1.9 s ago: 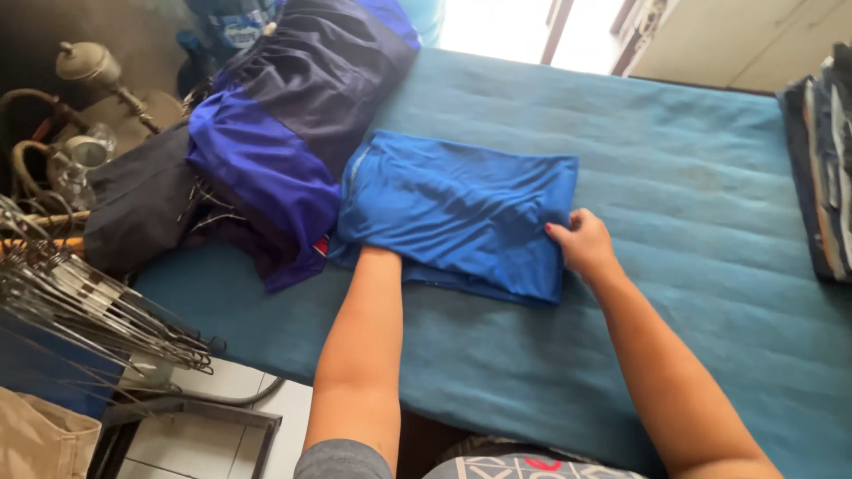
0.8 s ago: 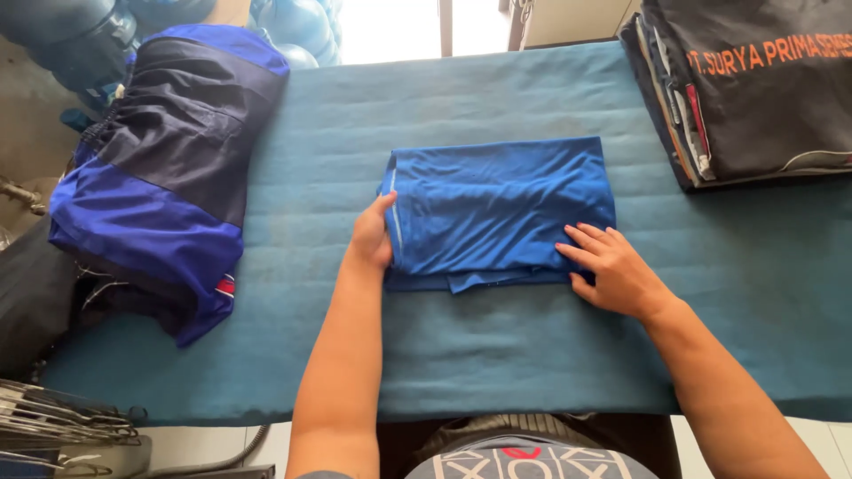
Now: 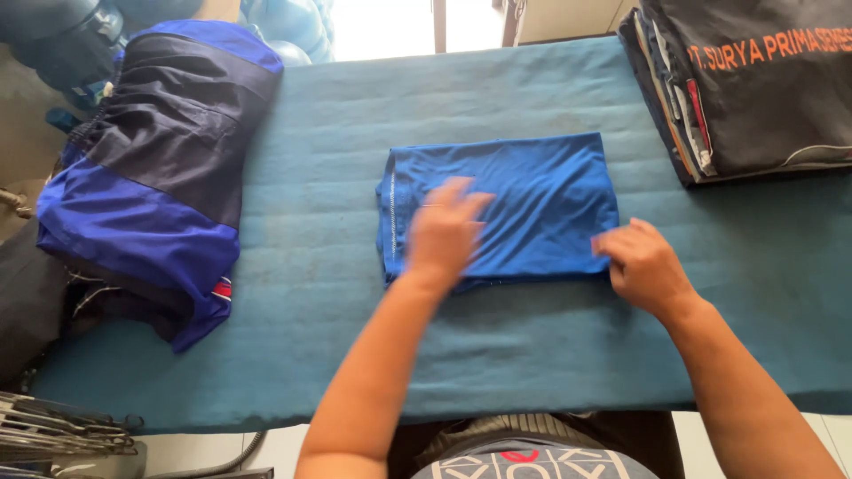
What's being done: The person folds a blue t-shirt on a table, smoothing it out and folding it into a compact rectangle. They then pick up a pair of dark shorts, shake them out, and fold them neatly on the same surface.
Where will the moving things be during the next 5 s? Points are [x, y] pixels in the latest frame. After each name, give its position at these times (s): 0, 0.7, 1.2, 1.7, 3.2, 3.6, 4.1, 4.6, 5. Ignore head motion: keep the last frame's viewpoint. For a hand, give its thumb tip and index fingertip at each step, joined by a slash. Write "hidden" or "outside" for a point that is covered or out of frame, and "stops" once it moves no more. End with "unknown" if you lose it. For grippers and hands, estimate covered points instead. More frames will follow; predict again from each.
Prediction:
blue t-shirt: [498, 210] [501, 217] [494, 218] [488, 227] [499, 213] [500, 211] [503, 216] [497, 219] [492, 220]
left hand: [477, 223]/[488, 197] [489, 190]/[491, 160] [492, 161]/[468, 138] [423, 151]/[416, 155] [396, 148]/[383, 141] [409, 225]/[392, 195] [491, 270]/[473, 226] [521, 200]/[504, 170] [473, 170]/[460, 143]
right hand: [612, 255]/[598, 254] [566, 216]/[561, 199] [537, 212]/[548, 179] [555, 150]/[564, 152] [516, 164]/[512, 143] [479, 228]/[483, 188] [538, 270]/[560, 224] [526, 197]/[528, 170] [519, 174]/[522, 150]

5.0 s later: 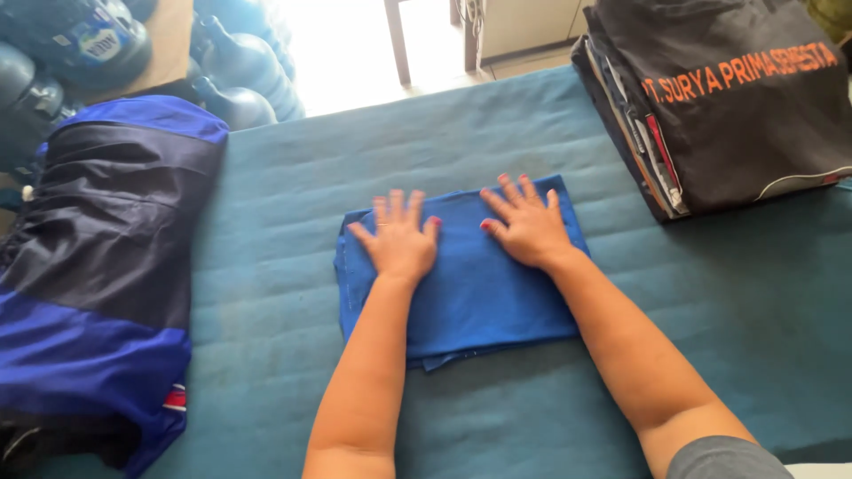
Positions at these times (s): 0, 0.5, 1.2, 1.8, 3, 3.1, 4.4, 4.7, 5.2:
blue t-shirt: [461, 273] [464, 277] [468, 271] [465, 270] [479, 275] [475, 277] [461, 287] [461, 277] [463, 277]
left hand: [434, 222]/[418, 195] [453, 245]/[427, 204] [469, 330]/[448, 285] [474, 266]/[453, 225] [387, 234]/[379, 205] [379, 239]/[375, 221] [481, 283]/[468, 252] [447, 308]/[424, 275] [458, 249]/[437, 214]
right hand: [483, 223]/[483, 195] [510, 227]/[534, 185] [508, 306]/[514, 263] [492, 256]/[504, 211] [537, 209]/[534, 182] [539, 214]/[534, 198] [501, 271]/[506, 238] [529, 293]/[551, 251] [486, 241]/[481, 206]

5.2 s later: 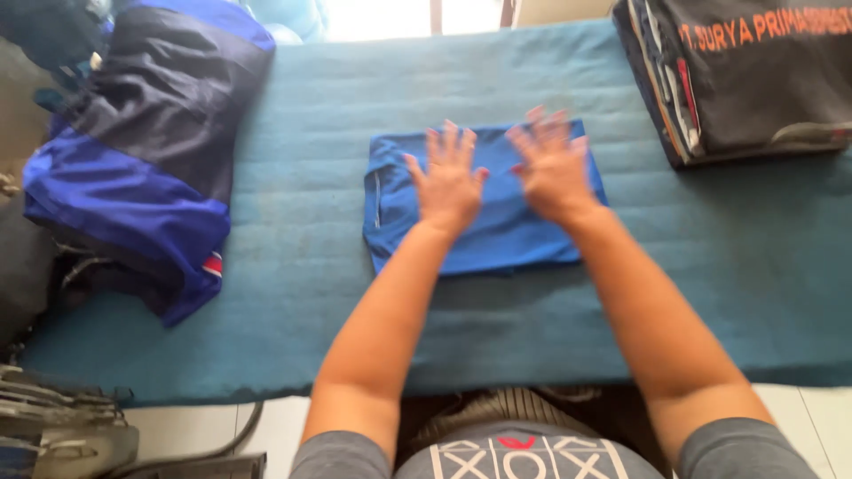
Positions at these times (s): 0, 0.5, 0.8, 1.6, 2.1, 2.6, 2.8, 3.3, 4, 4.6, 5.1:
blue t-shirt: [486, 200] [487, 214] [485, 213] [490, 210] [491, 210] [493, 209] [491, 210] [494, 209] [486, 201] [478, 210] [479, 218]
left hand: [486, 172]/[471, 134] [490, 165]/[472, 132] [494, 165]/[476, 136] [370, 151]/[363, 137] [364, 158]/[365, 148] [375, 147]/[373, 142] [372, 147]/[370, 137] [362, 141]/[365, 118] [446, 250]/[437, 208] [494, 170]/[477, 142] [534, 237]/[541, 234]
right hand: [513, 167]/[513, 133] [524, 147]/[527, 124] [520, 148]/[522, 125] [421, 192]/[417, 165] [422, 192]/[419, 164] [398, 183]/[397, 146] [378, 191]/[381, 157] [353, 226]/[370, 188] [567, 238]/[588, 197] [524, 161]/[528, 140] [583, 199]/[598, 186]

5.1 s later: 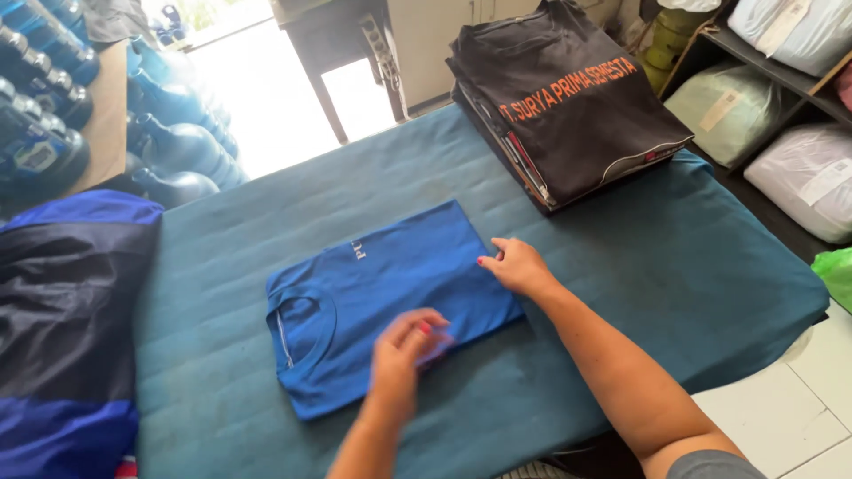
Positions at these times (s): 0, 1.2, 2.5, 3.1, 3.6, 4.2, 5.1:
blue t-shirt: [397, 306] [404, 299] [570, 101] [574, 91] [570, 98] [571, 89] [574, 105]
left hand: [430, 327]/[438, 320] [323, 323]/[338, 306] [478, 46]/[469, 53] [548, 163]/[524, 125] [552, 201]/[562, 180] [624, 217]/[622, 153] [533, 310]/[533, 265]
right hand: [480, 259]/[493, 240] [485, 265]/[478, 271] [654, 145]/[657, 142] [690, 121]/[698, 103] [671, 155]/[670, 137] [569, 83]/[582, 34] [442, 196]/[435, 165]

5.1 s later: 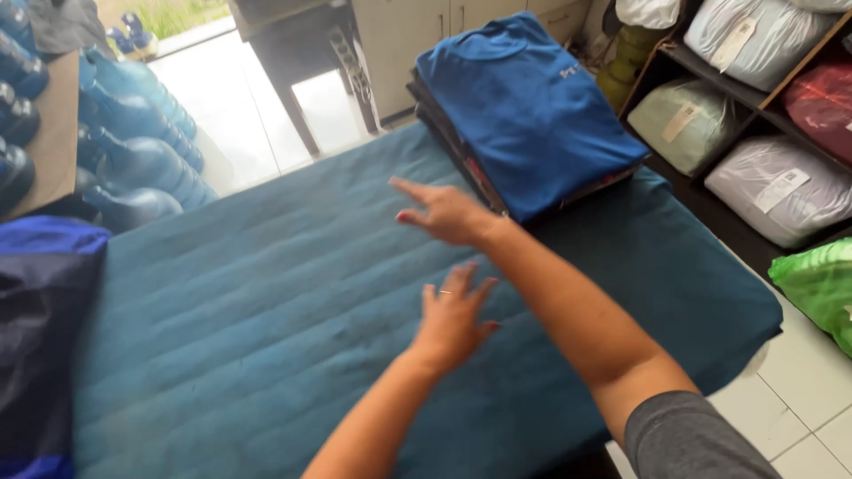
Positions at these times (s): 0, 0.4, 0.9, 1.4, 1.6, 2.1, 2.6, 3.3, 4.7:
navy and purple shorts: [40, 339] [40, 339] [40, 339] [40, 339] outside [115, 336] [96, 357] [171, 337] [379, 323]
left hand: [494, 326]/[493, 281] [355, 375]/[350, 358] [319, 357]/[300, 333] [270, 361]/[269, 340] [241, 373]/[237, 353] [198, 368]/[189, 364] [205, 390]/[203, 384] [225, 467]/[231, 465] [319, 342]/[307, 322]
right hand: [396, 213]/[390, 180] [335, 348]/[324, 329] [348, 330]/[332, 312] outside outside [218, 339]/[201, 340] [71, 317]/[84, 282] [286, 318]/[286, 297] [351, 398]/[334, 366]

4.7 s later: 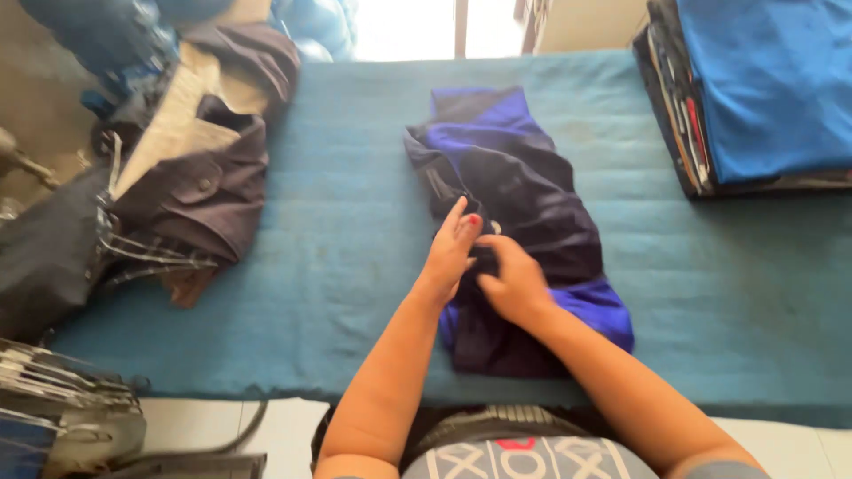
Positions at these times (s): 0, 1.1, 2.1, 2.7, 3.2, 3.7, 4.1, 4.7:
navy and purple shorts: [526, 226] [515, 213] [455, 216] [465, 214] [499, 225] [541, 251] [550, 253] [567, 264]
wire hanger: hidden [517, 143] [515, 180] [550, 185] [611, 198] [658, 231] [695, 242] [724, 163]
left hand: [475, 216]/[460, 199] [537, 325]/[524, 249] [344, 178]/[359, 174] [342, 155]/[358, 150] [376, 176]/[400, 163] [408, 181]/[415, 176] [397, 208]/[435, 196] [533, 292]/[535, 256]
right hand: [483, 274]/[479, 241] [514, 61]/[509, 88] [519, 183]/[522, 184] [558, 195]/[561, 208] [627, 196]/[628, 209] [668, 227]/[673, 242] [703, 235]/[712, 246] [825, 180]/[805, 168]

